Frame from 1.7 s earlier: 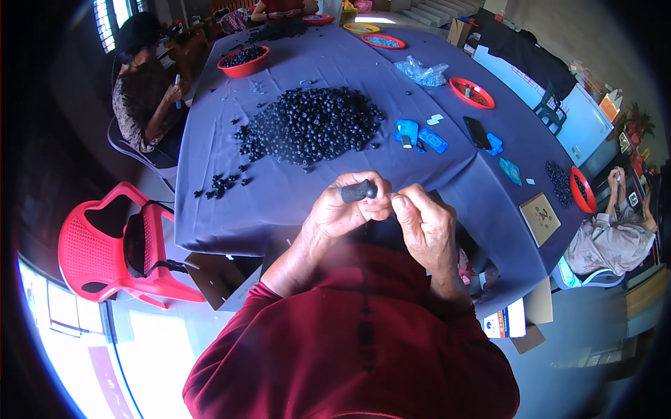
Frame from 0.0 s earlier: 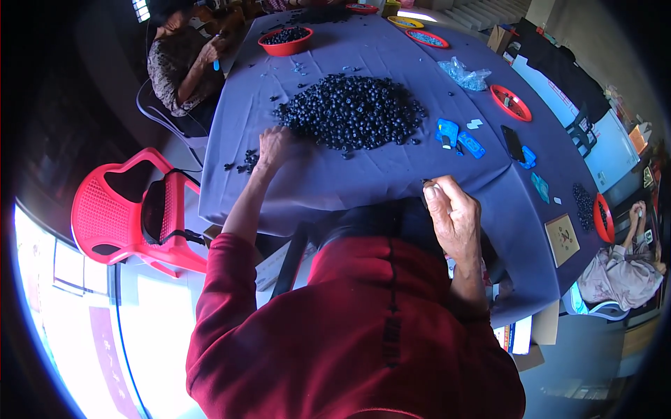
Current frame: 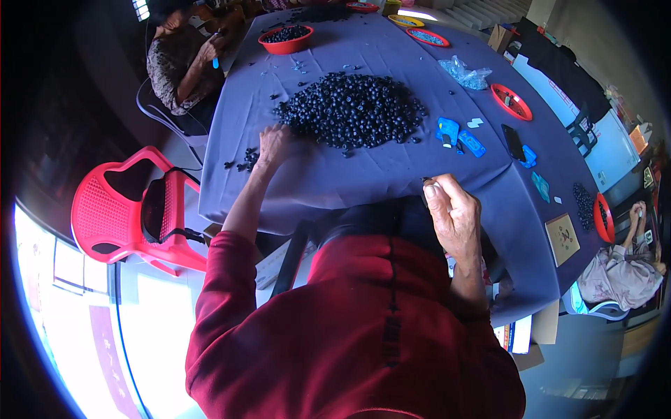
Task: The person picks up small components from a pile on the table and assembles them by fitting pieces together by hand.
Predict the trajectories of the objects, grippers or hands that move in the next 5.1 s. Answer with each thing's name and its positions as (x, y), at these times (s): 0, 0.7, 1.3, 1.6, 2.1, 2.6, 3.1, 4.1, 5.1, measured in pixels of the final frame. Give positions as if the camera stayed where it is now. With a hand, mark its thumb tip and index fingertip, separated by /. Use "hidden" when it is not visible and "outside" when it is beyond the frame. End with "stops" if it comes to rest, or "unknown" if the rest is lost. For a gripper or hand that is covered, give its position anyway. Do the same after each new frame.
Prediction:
small metal blade tool: (428, 180) (418, 182) (414, 182) (415, 181) (413, 181) (425, 176) (449, 183) (444, 201) (447, 186)
small black round component: hidden hidden hidden hidden hidden (365, 122) (432, 173) (437, 199) (436, 185)
left hand: (302, 143)/(288, 133) (251, 143)/(253, 141) (264, 137)/(263, 134) (294, 135)/(289, 134) (284, 132)/(282, 128) (357, 118)/(369, 116) (429, 173)/(431, 169) (428, 196)/(443, 195) (426, 184)/(438, 182)
right hand: (429, 188)/(431, 188) (421, 186)/(424, 187) (417, 186)/(419, 187) (417, 186)/(420, 186) (417, 185)/(421, 187) (428, 182)/(429, 184) (448, 186)/(450, 174) (438, 208)/(442, 193) (451, 192)/(452, 195)

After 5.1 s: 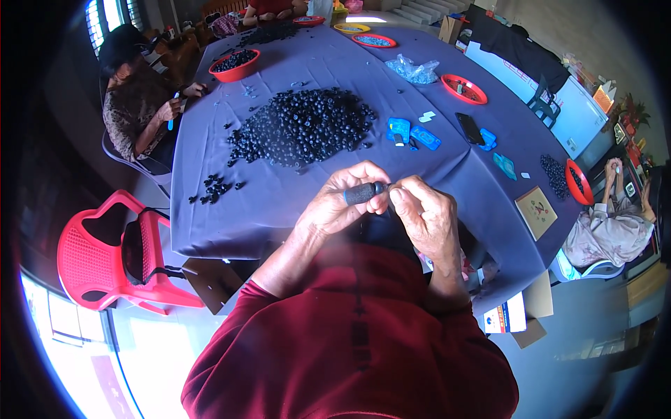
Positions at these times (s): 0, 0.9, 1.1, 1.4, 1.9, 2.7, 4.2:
small metal blade tool: (391, 186) (388, 187) (387, 187) (384, 190) (380, 194) (374, 193) (368, 197)
small black round component: (379, 188) (378, 187) (377, 187) (374, 188) (368, 188) (364, 191) hidden
left hand: (366, 189)/(382, 184) (367, 188)/(381, 187) (365, 188)/(380, 187) (368, 194)/(378, 190) (358, 185)/(374, 190) (353, 191)/(373, 190) (229, 163)/(230, 161)
right hand: (395, 192)/(398, 194) (392, 190)/(395, 195) (393, 191)/(392, 195) (389, 195)/(392, 202) (382, 199)/(391, 205) (382, 195)/(384, 202) (373, 198)/(377, 200)

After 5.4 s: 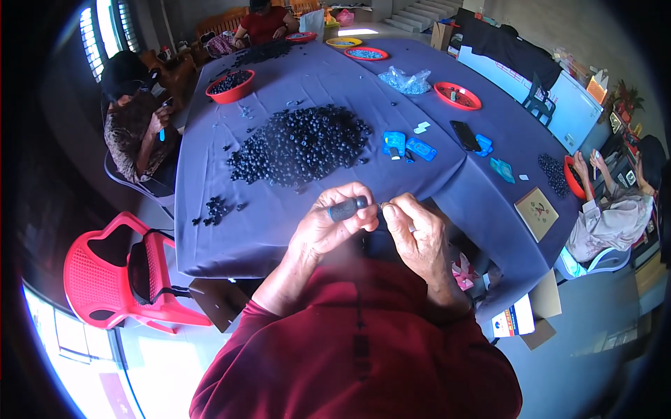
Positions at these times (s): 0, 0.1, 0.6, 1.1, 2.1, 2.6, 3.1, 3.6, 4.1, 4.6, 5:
small metal blade tool: (384, 204) (381, 206) (379, 204) (380, 202) (371, 209) (379, 206) (378, 206) (370, 216) (376, 211) (373, 213) (371, 214)
left hand: (343, 202)/(364, 202) (343, 208)/(368, 203) (355, 206)/(371, 204) (357, 205)/(372, 203) (353, 206)/(366, 202) (352, 208)/(372, 203) (357, 210)/(372, 205) (357, 212)/(370, 207) (351, 208)/(367, 211) (353, 207)/(367, 213) (352, 214)/(369, 216)
right hand: (389, 207)/(392, 212) (388, 208)/(390, 213) (383, 207)/(387, 215) (384, 205)/(388, 214) (378, 213)/(380, 217) (386, 210)/(387, 214) (386, 209)/(384, 214) (375, 220)/(380, 225) (381, 215)/(387, 222) stops

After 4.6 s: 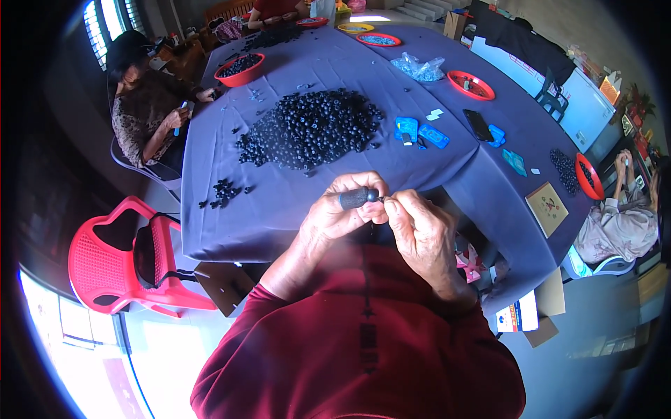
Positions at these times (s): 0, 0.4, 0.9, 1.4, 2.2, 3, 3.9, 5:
small metal blade tool: (385, 198) (383, 199) (385, 197) (376, 205) (380, 200) (378, 202) (393, 188) (403, 196)
small black round component: hidden hidden hidden hidden hidden hidden (335, 142) (379, 185)
left hand: (364, 191)/(378, 197) (364, 199)/(380, 201) (359, 192)/(378, 198) (356, 189)/(372, 197) (254, 168)/(254, 163) (258, 166)/(257, 160) (324, 142)/(330, 138) (382, 195)/(383, 179)
right hand: (391, 202)/(396, 207) (393, 203)/(396, 206) (389, 204)/(394, 209) (384, 208)/(389, 212) (387, 203)/(393, 206) (384, 203)/(389, 206) (395, 191)/(400, 196) (402, 197)/(403, 183)

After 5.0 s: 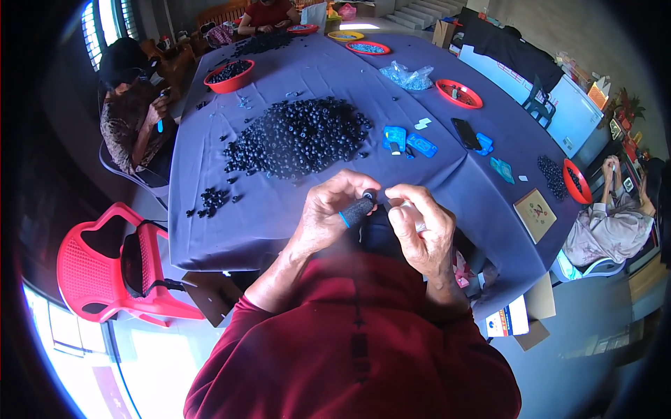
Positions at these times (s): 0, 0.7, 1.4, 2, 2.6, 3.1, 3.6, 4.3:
small metal blade tool: (393, 206) (387, 205) (385, 207) (382, 205) (385, 203) (379, 200) (371, 217) (377, 210)
small black round component: (369, 196) (380, 207) (369, 209) (369, 205) (374, 204) (370, 200) (366, 200) (350, 198)
left hand: (372, 206)/(373, 189) (376, 218)/(375, 197) (367, 215)/(371, 201) (363, 211)/(371, 202) (372, 213)/(375, 201) (369, 207)/(373, 199) (356, 201)/(370, 199) (336, 198)/(355, 201)
right hand: (392, 207)/(393, 193) (386, 208)/(393, 199) (395, 207)/(390, 213) (388, 206)/(389, 211) (390, 205)/(388, 210) (385, 205)/(388, 212) (376, 217)/(374, 217) (385, 211)/(386, 216)

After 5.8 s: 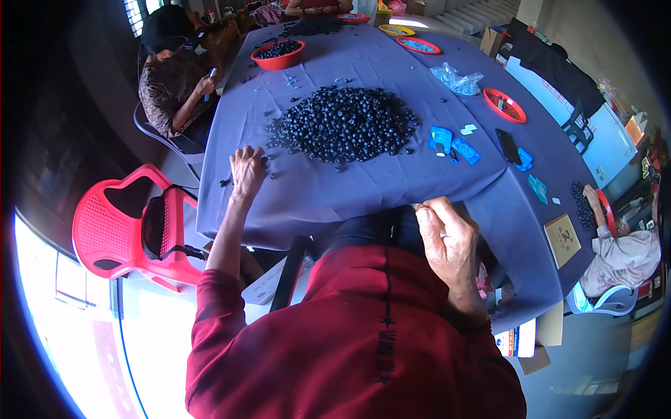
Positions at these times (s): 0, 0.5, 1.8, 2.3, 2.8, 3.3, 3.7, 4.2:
small metal blade tool: (418, 206) (411, 207) (430, 197) (431, 195) (429, 194) (429, 196) (424, 201) (427, 204)
left hand: (261, 161)/(260, 155) (282, 150)/(283, 145) (401, 190)/(419, 195) (407, 191)/(422, 201) (408, 188)/(422, 195) (411, 189)/(424, 194) (403, 184)/(417, 198) (401, 187)/(417, 202)
right hand: (421, 209)/(424, 211) (418, 210)/(422, 214) (437, 200)/(438, 207) (437, 201)/(439, 208) (434, 200)/(435, 210) (433, 201)/(440, 212) (430, 205)/(434, 212) (432, 209)/(433, 215)

